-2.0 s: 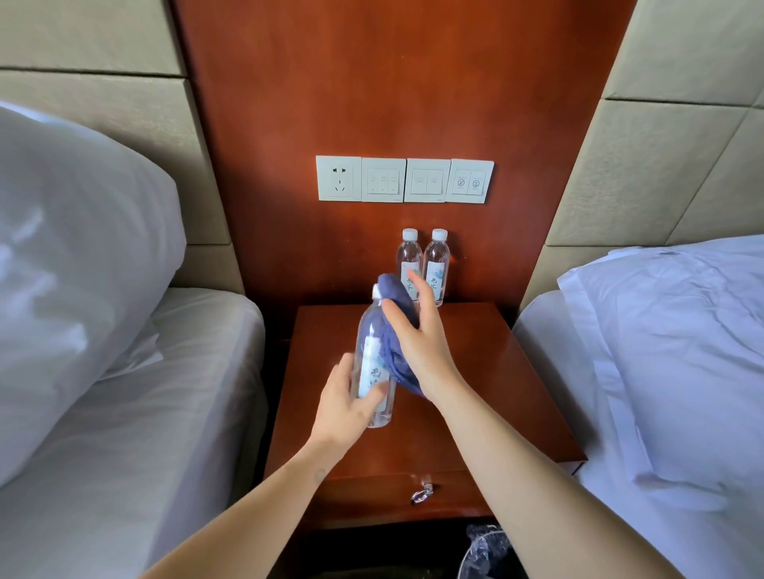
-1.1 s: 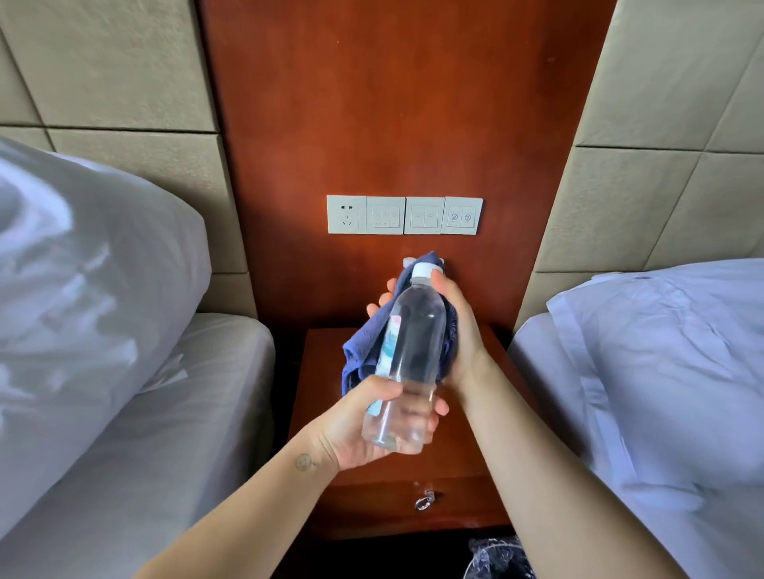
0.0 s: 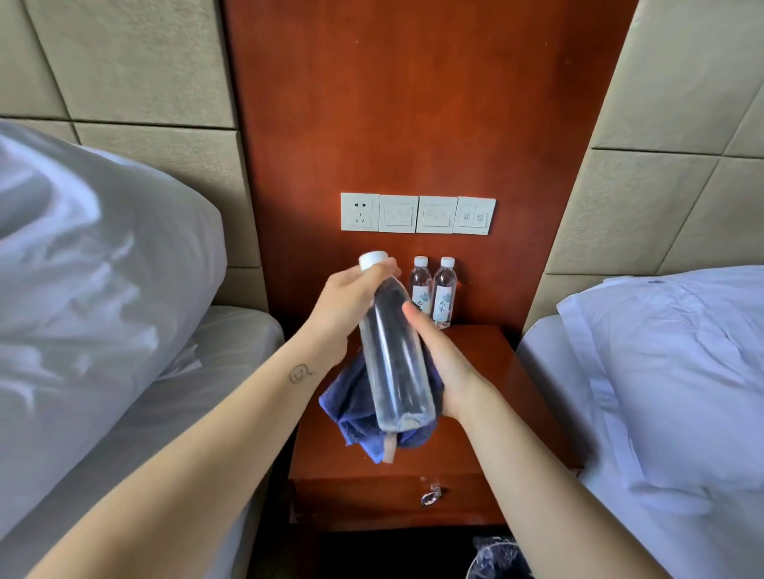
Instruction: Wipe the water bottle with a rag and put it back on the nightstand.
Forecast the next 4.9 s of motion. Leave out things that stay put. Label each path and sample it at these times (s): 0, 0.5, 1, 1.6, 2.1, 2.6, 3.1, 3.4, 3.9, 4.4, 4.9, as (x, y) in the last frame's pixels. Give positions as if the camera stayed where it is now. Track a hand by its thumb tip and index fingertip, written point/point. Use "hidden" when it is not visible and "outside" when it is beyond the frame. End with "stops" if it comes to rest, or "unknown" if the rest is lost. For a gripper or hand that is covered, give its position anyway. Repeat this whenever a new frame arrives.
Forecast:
clear water bottle with white cap: (393, 349) (379, 334) (394, 339) (388, 321) (436, 312) (465, 310) (465, 317) (474, 313) (457, 324) (472, 337) (476, 320)
blue rag: (362, 406) (397, 304) (401, 417) (410, 418) (443, 392) (464, 398) (483, 387) (463, 400) (499, 391) (492, 393) (490, 367)
left hand: (394, 262)/(400, 281) (375, 250)/(371, 274) (369, 256)/(378, 257) (352, 237)/(394, 255) (462, 344)/(441, 325) (476, 339)/(463, 318) (483, 345)/(475, 327) (480, 344)/(473, 320) (468, 350)/(459, 323) (467, 366)/(463, 338) (450, 387)/(434, 345)
right hand: (394, 311)/(369, 326) (375, 286)/(382, 263) (407, 303)/(375, 332) (379, 370)/(389, 363) (434, 348)/(450, 336) (462, 360)/(465, 366) (514, 338)/(485, 341) (482, 350)/(461, 354) (497, 327)/(485, 346) (464, 340)/(482, 333) (465, 325)/(481, 319)

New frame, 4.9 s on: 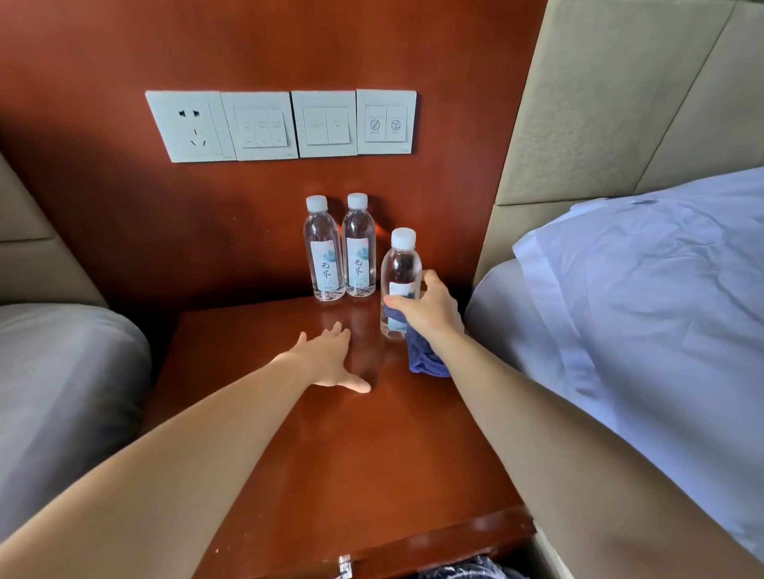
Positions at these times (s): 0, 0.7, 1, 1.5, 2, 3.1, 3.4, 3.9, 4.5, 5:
clear water bottle with white cap: (400, 284) (392, 243) stops
blue rag: (425, 350) (412, 299) (415, 295) (395, 333) (451, 343) (210, 537) outside (488, 452) outside outside
left hand: (370, 386)/(348, 324) (372, 386)/(342, 343) (371, 385)/(341, 341) (376, 375)/(353, 339) (172, 426)/(179, 392) outside outside outside (393, 558)/(426, 561) outside
right hand: (383, 294)/(409, 281) (377, 255)/(394, 243) (377, 256)/(395, 240) (390, 261)/(386, 285) (442, 317)/(447, 313) outside/(181, 547) outside (491, 455)/(481, 486) outside outside

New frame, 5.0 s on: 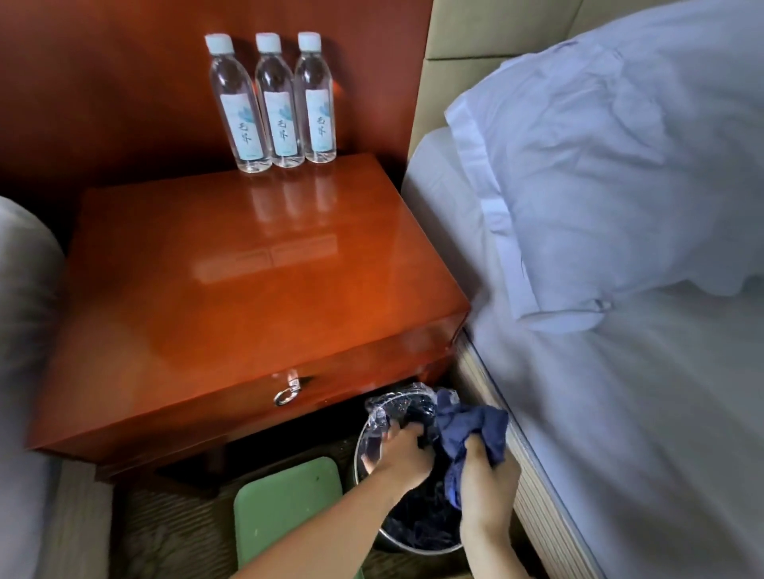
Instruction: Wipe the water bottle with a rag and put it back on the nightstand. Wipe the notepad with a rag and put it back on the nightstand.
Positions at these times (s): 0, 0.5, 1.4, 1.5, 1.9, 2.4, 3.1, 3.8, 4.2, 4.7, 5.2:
blue rag: (467, 436) (456, 442) (304, 295) (193, 316) (190, 269) (386, 220) (461, 463) (337, 316) (291, 305) (286, 300) (286, 300)
left hand: (424, 449)/(432, 434) (401, 450)/(414, 430) (29, 399)/(6, 360) (19, 412)/outside (28, 396)/(44, 380) (47, 378)/(58, 369) outside (295, 330)/(302, 341) (250, 310)/(246, 313) outside outside/(483, 553)
right hand: (469, 441)/(467, 462) (459, 443)/(452, 446) (256, 322)/(266, 303) (133, 363)/(154, 327) (158, 302)/(148, 276) (376, 224)/(374, 224) (475, 460)/(471, 477) (359, 297)/(343, 314) (311, 283)/(327, 284) outside outside

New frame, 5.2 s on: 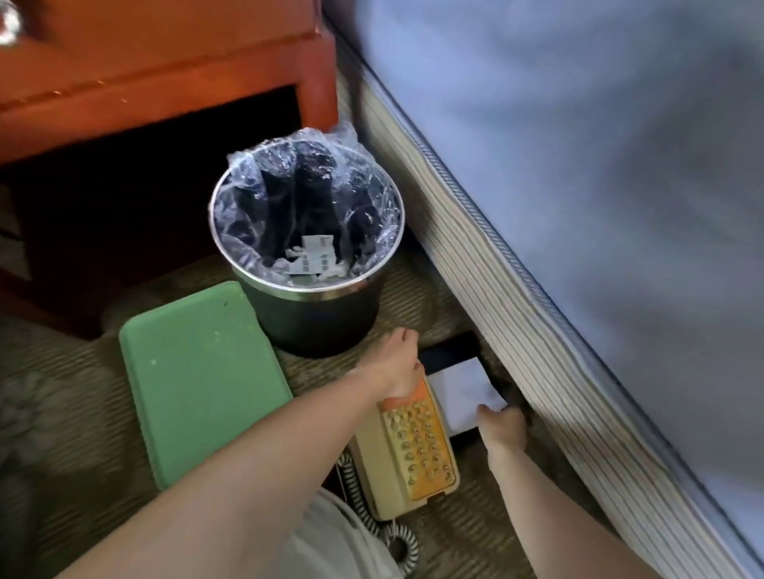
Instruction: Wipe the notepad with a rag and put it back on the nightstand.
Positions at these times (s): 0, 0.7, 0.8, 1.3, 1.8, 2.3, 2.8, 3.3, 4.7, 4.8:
dark notepad with white paper: (461, 389) (440, 364) (438, 366) (170, 151) outside outside outside outside outside outside
left hand: (420, 359)/(414, 331) (427, 344)/(416, 308) (420, 344)/(412, 318) (130, 97)/(119, 54) outside outside outside outside outside outside
right hand: (481, 409)/(497, 412) (451, 391)/(463, 378) (452, 396)/(462, 379) (282, 282)/(318, 223) outside outside outside outside outside outside

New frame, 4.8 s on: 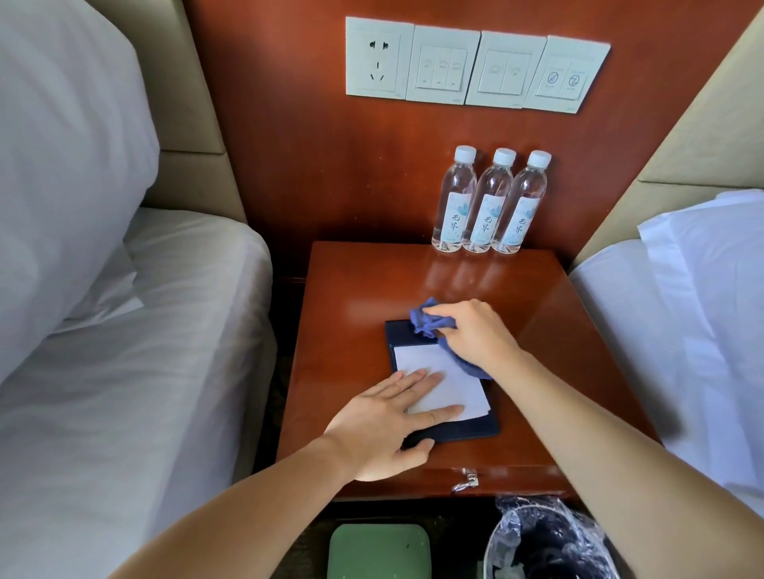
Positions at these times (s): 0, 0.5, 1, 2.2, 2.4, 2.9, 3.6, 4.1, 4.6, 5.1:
blue rag: (439, 332) (461, 352) (470, 351) (414, 324) (402, 327) (498, 337) (523, 377) (520, 358) (401, 360) (416, 432)
dark notepad with white paper: (439, 380) (440, 410) (436, 404) (439, 404) (438, 403) (436, 394) (441, 407) stops
left hand: (435, 435)/(465, 400) (410, 386)/(428, 363) (391, 346)/(379, 339) (425, 370)/(419, 334) (423, 371)/(421, 337) (425, 371)/(420, 331) (441, 395)/(443, 370) (477, 487)/(461, 429) (395, 509)/(442, 484) (410, 493)/(440, 480)
right hand: (449, 328)/(423, 313) (451, 358)/(453, 335) (440, 379)/(478, 330) (418, 316)/(391, 305) (411, 321)/(382, 315) (491, 313)/(470, 295) (505, 360)/(458, 336) (499, 332)/(489, 340) (400, 354)/(390, 355) (429, 420)/(400, 438)

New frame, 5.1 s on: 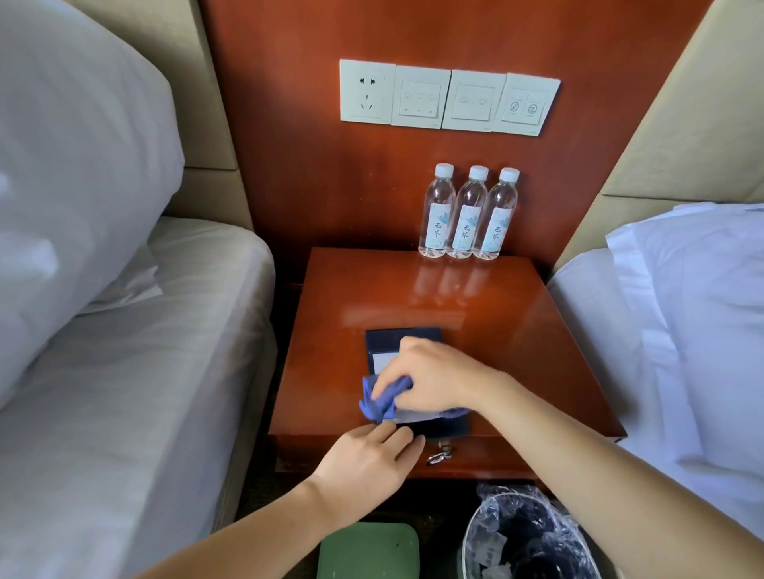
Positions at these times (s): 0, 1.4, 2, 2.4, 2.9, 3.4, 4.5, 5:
blue rag: (392, 399) (453, 300) (391, 301) (362, 318) (420, 322) (423, 340) (451, 323) (460, 365)
dark notepad with white paper: (413, 383) (390, 315) (379, 312) (387, 298) (389, 362) (377, 373) (398, 365) (398, 365)
left hand: (385, 453)/(414, 445) (367, 354)/(375, 333) (360, 344)/(370, 327) (349, 345)/(363, 326) (364, 362)/(353, 353) (374, 431)/(322, 342) (386, 413)/(347, 338) (394, 415)/(359, 342)
right hand: (402, 387)/(377, 402) (455, 283)/(444, 253) (400, 320)/(378, 291) (377, 332)/(352, 304) (422, 326)/(411, 300) (393, 351)/(383, 334) (456, 318)/(439, 311) (459, 375)/(445, 350)

